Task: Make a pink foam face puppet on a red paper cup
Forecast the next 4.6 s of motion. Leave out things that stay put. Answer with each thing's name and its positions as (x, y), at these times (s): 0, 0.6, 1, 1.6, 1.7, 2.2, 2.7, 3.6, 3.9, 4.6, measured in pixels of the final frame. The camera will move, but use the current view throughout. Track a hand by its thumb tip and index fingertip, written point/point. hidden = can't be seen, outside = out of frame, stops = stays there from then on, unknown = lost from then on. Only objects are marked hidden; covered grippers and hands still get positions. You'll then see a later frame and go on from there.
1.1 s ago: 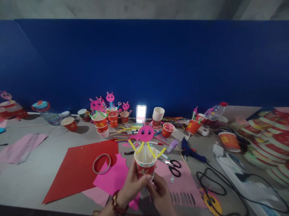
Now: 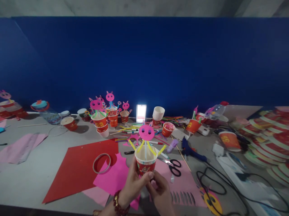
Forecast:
red paper cup puppet with pink face and yellow straw arms: (146, 160) (145, 158) (143, 158) (141, 157) (139, 156) (140, 157) (141, 157) (134, 154) (132, 153) (138, 156)
left hand: (151, 172)/(144, 158) (150, 170)/(145, 156) (149, 168)/(143, 150) (146, 167)/(140, 151) (145, 166)/(139, 151) (146, 167)/(140, 151) (146, 167)/(140, 153) (144, 163)/(139, 153) (142, 161)/(138, 152) (145, 166)/(141, 154)
right hand: (146, 178)/(145, 181) (144, 179)/(144, 183) (144, 180)/(148, 188) (144, 183)/(149, 192) (144, 184)/(149, 193) (146, 183)/(150, 192) (146, 182)/(150, 191) (144, 177)/(148, 186) (145, 176)/(148, 183) (148, 174)/(146, 177)

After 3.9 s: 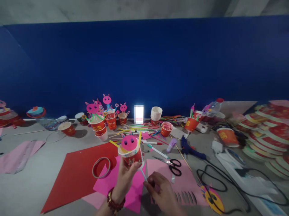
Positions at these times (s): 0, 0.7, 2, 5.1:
red paper cup puppet with pink face and yellow straw arms: (131, 155) (137, 157) (116, 162) (114, 157)
left hand: (141, 163)/(137, 153) (144, 167)/(140, 155) (116, 163)/(116, 161) (176, 208)/(175, 188)
right hand: (145, 177)/(148, 185) (147, 175)/(146, 178) (157, 168)/(157, 170) (164, 187)/(152, 175)

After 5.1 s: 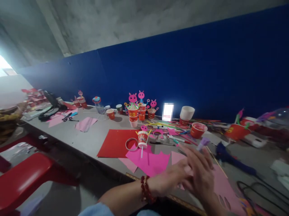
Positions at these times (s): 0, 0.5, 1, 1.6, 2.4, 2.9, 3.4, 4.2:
small light pink paper piece: hidden hidden hidden hidden hidden hidden (219, 187) (221, 179)
large light pink sheet with oval cutouts: (219, 183) (219, 183) (219, 183) (200, 171) (198, 172) (212, 177) (186, 160) (182, 160)
left hand: (199, 174)/(200, 166) (196, 178)/(200, 177) (179, 197)/(189, 180) (176, 183)/(178, 168) (174, 182)/(177, 169) (209, 201)/(214, 187) (209, 206)/(221, 194) (209, 205)/(220, 193)
right hand: (189, 157)/(178, 150) (191, 166)/(185, 183) (231, 187)/(229, 194) (228, 213)/(217, 180) (230, 208)/(215, 185) (241, 208)/(217, 187) (231, 199)/(220, 193) (222, 176)/(218, 178)

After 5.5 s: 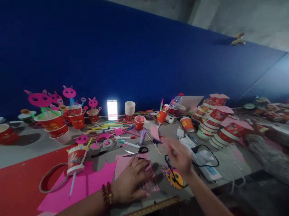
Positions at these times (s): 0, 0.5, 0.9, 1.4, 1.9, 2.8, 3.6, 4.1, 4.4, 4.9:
small light pink paper piece: (155, 133) (127, 158) (120, 156) (119, 160) (120, 163) (119, 156) (122, 165) (117, 165) (116, 160) (110, 157)
large light pink sheet with oval cutouts: (125, 166) (132, 178) stops
left hand: (151, 199)/(157, 175) (127, 160)/(132, 169) (120, 161)/(123, 169) (121, 161)/(121, 175) (122, 164)/(121, 177) (114, 153)/(118, 156) (115, 157)/(119, 162) (123, 170)/(125, 177) (120, 163)/(118, 177) (114, 157)/(116, 171)
right hand: (167, 144)/(162, 142) (132, 168)/(131, 169) (119, 155)/(127, 155) (123, 152)/(127, 158) (122, 154)/(127, 159) (123, 153)/(127, 154) (126, 163)/(130, 166) (122, 168)/(125, 167) (136, 161)/(135, 162) (144, 157)/(142, 156)

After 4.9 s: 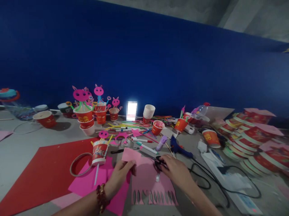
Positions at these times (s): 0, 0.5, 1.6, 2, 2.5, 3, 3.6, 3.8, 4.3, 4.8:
black-handled scissors: (158, 162) (143, 172) (142, 176) (142, 176) (144, 176) (146, 176) (148, 179) stops
small light pink paper piece: (131, 157) (126, 153) (128, 157) (129, 156) (129, 155) (131, 154) (135, 157) (136, 158) (135, 162) (134, 162)
left hand: (136, 158)/(136, 173) (131, 156)/(133, 162) (133, 160)/(135, 167) (134, 160)/(135, 167) (134, 160)/(135, 166) (134, 160)/(135, 160) (136, 161)/(136, 165) (137, 162)/(138, 166) (138, 161)/(132, 166) (135, 158)/(133, 165)
right hand: (162, 165)/(160, 162) (142, 180)/(147, 181) (143, 182)/(141, 183) (143, 183)/(145, 185) (144, 182)/(148, 186) (146, 183)/(152, 187) (145, 190)/(154, 188) (147, 189)/(156, 186) (149, 187)/(157, 188) (147, 187)/(156, 190)

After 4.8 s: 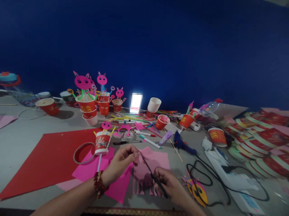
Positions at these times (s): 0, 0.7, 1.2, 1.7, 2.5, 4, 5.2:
left hand: (139, 153)/(136, 159) (142, 158)/(139, 164) (141, 156)/(138, 162) (140, 155)/(136, 162) (139, 152)/(135, 159) (140, 152)/(136, 158) (140, 156)/(136, 163)

